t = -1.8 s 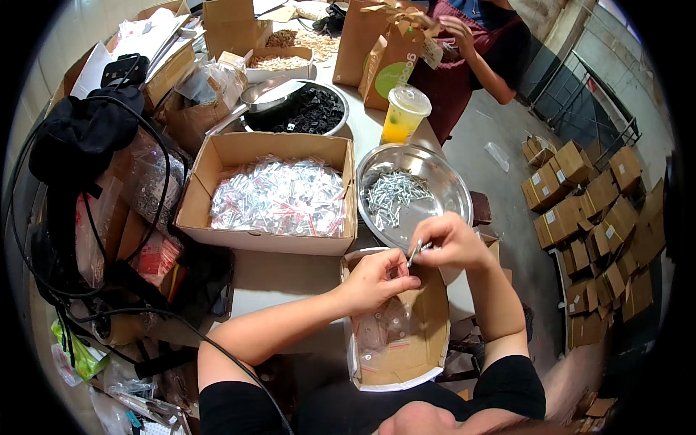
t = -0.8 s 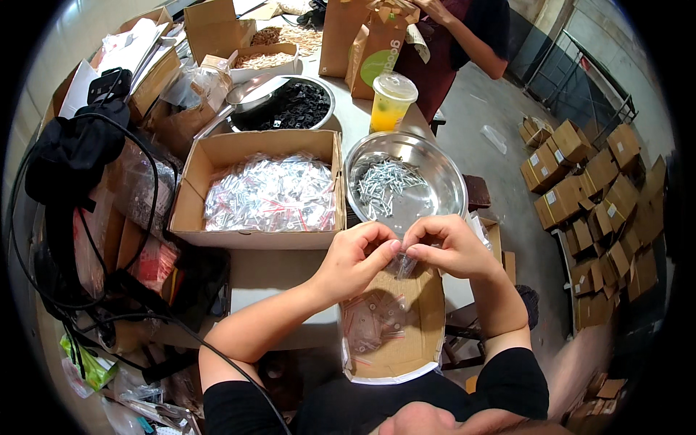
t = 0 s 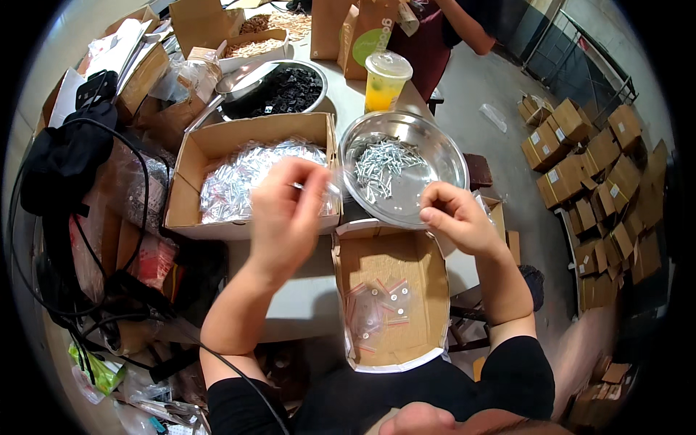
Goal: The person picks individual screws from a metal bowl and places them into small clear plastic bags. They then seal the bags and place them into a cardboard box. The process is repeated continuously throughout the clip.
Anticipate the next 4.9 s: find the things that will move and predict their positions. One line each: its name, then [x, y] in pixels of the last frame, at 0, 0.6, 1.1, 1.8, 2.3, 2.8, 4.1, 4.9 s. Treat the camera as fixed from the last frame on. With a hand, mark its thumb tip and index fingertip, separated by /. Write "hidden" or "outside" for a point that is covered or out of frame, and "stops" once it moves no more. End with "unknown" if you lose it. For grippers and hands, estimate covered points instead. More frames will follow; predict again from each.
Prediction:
small clear zip bag: hidden [389, 275] [406, 263] hidden hidden hidden [382, 260] [387, 230]
small bunch of silver screws: hidden hidden hidden hidden [397, 169] [406, 188] [380, 251] [387, 230]
left hand: [339, 186]/[334, 191] [392, 243]/[387, 230] [399, 261]/[395, 252] [409, 262]/[394, 261] [400, 256]/[397, 255] [399, 259]/[383, 262] [404, 272]/[404, 250] [393, 235]/[387, 223]
right hand: [417, 225]/[419, 222] [396, 292]/[387, 281] [414, 254]/[411, 254] [395, 172]/[386, 146] [400, 175]/[398, 172] [413, 184]/[405, 181] [400, 258]/[382, 241] [400, 235]/[403, 226]

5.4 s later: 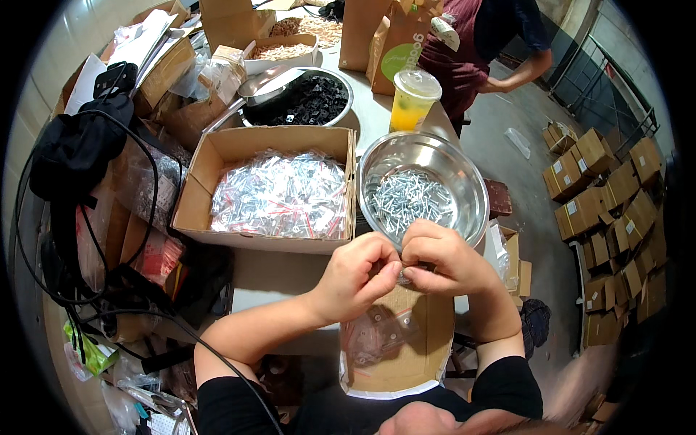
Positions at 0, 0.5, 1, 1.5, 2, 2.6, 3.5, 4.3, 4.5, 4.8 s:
small clear zip bag: hidden hidden [403, 320] [406, 301] [413, 289] [412, 281] [410, 281] [380, 279] stops
small bunch of silver screws: hidden hidden hidden [426, 209] [428, 212] [426, 238] [415, 259] [379, 274] stops
left hand: [397, 265]/[389, 263] [390, 305]/[398, 294] [386, 316]/[393, 306] [410, 301]/[406, 295] [410, 282]/[409, 278] [405, 274]/[406, 268] [407, 284]/[404, 278] [409, 295]/[407, 277] [411, 295]/[413, 273] [405, 294]/[410, 266]
right hand: [407, 272]/[413, 263] [422, 216]/[420, 203] [426, 228]/[413, 205] [429, 207]/[428, 203] [431, 213]/[427, 205] [432, 238]/[427, 227] [425, 255]/[423, 247] [402, 285]/[400, 282] [399, 284]/[397, 276] [398, 284]/[400, 273]

